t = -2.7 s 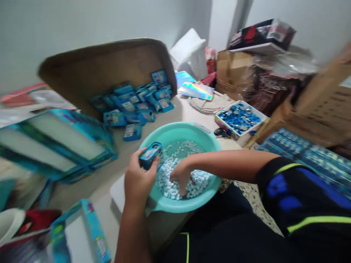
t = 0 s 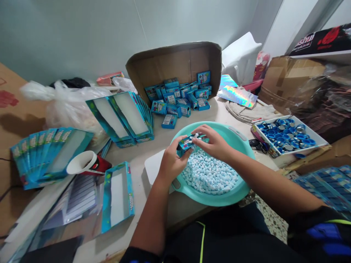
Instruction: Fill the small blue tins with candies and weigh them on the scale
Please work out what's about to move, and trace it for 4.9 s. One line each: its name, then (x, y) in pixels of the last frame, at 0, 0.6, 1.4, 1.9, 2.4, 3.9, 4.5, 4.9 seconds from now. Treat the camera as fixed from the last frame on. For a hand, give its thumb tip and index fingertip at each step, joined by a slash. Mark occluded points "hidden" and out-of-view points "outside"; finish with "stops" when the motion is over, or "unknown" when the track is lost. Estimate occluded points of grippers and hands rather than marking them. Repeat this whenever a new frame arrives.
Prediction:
small blue candy tin: (185, 145) (187, 144) (186, 148) (169, 135) (151, 157) (160, 162) (166, 146) (178, 140)
left hand: (191, 149)/(185, 136) (189, 148)/(183, 136) (190, 147)/(184, 137) (173, 140)/(162, 131) (147, 164)/(142, 154) (160, 171)/(147, 150) (161, 155)/(162, 144) (174, 148)/(181, 142)
right hand: (191, 140)/(190, 136) (196, 133)/(194, 134) (194, 135)/(191, 138) (183, 137)/(180, 138) (192, 187)/(180, 171) unknown

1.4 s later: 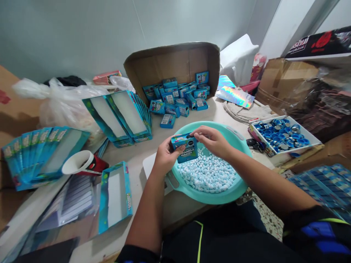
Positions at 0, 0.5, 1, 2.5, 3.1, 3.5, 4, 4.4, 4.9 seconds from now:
small blue candy tin: (185, 148) (168, 134) (150, 156) (159, 162) (165, 146) (177, 139) (156, 151) (155, 160) (156, 161)
left hand: (188, 146)/(183, 136) (172, 138)/(161, 130) (145, 163)/(140, 153) (159, 170)/(145, 149) (160, 154)/(160, 143) (173, 147)/(179, 141) (160, 160)/(152, 152) (159, 170)/(148, 158) (124, 167)/(131, 160)
right hand: (193, 134)/(190, 137) (182, 136)/(179, 137) (190, 185)/(179, 170) unknown

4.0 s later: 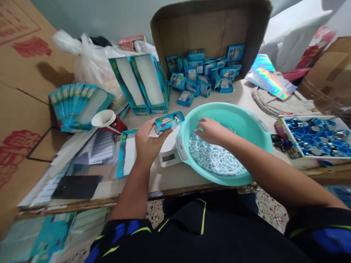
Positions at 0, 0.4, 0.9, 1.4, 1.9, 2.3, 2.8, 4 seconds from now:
small blue candy tin: (169, 122) (167, 131) (168, 132) (168, 132) (167, 129) (178, 121) (166, 126) (167, 133)
teal cardboard display tray: (127, 153) (127, 153) (127, 153) (131, 150) (134, 150) stops
left hand: (172, 130)/(166, 121) (170, 140)/(160, 128) (139, 129)/(145, 126) (149, 146)/(143, 142) (170, 137)/(162, 123) (179, 129)/(186, 121) (171, 133)/(164, 120) (172, 143)/(167, 123)
right hand: (194, 131)/(195, 134) (199, 154)/(196, 148) (205, 146)/(202, 149) (204, 142)/(202, 143) (190, 119)/(186, 124) (197, 110)/(185, 118) (196, 145)/(194, 139) (203, 155)/(200, 149)

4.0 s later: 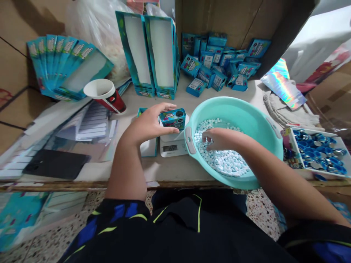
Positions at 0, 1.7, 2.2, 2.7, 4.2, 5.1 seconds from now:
small blue candy tin: (173, 119) (142, 106) stops
small blue candy tin: (196, 87) (196, 87) (196, 87) hidden (210, 106) (209, 109)
teal cardboard display tray: (148, 142) (148, 142) (148, 142) (135, 136) (139, 132) (139, 132)
left hand: (178, 131)/(176, 108) (152, 117)/(147, 110) (150, 118)/(146, 109) (128, 140)/(128, 134) (217, 108)/(210, 97) (214, 113)/(214, 98)

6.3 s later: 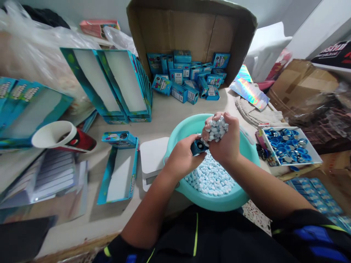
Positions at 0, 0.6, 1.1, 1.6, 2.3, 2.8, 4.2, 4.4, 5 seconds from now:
small blue candy tin: (199, 146) (199, 148) (198, 148) (197, 147) (195, 147) (193, 144) (188, 138) (187, 140) (192, 139)
handful of pale blue candies: (216, 129) (217, 130) (212, 133) (209, 137) (203, 142) (202, 142) (187, 136) (186, 138) hidden
left hand: (204, 153)/(207, 142) (204, 152)/(206, 140) (205, 152)/(204, 141) (208, 152)/(204, 138) (205, 153)/(201, 140) (205, 149)/(200, 135) (198, 140)/(189, 124) (197, 141)/(190, 125) (200, 141)/(195, 126)
right hand: (223, 113)/(213, 120) (225, 113)/(217, 120) (221, 117)/(218, 125) (219, 118)/(217, 128) (218, 121)/(215, 135) (216, 122)/(215, 131) (195, 132)/(194, 137) (193, 134)/(190, 139) (198, 130)/(193, 133)

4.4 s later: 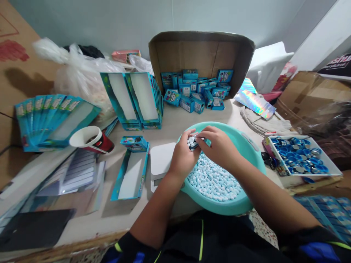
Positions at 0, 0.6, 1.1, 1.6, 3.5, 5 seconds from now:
small blue candy tin: (192, 142) (197, 142) (198, 139) (195, 143) (197, 139) (208, 152)
left hand: (202, 144)/(196, 129) (205, 144)/(201, 130) (203, 143)/(200, 129) (201, 145)/(198, 129) (201, 142)/(196, 142) (215, 162)/(216, 145)
right hand: (198, 137)/(196, 142) (203, 133)/(198, 136) (204, 132)/(197, 135) (198, 139)/(190, 142) (184, 177)/(187, 174) (221, 126)/(218, 125)

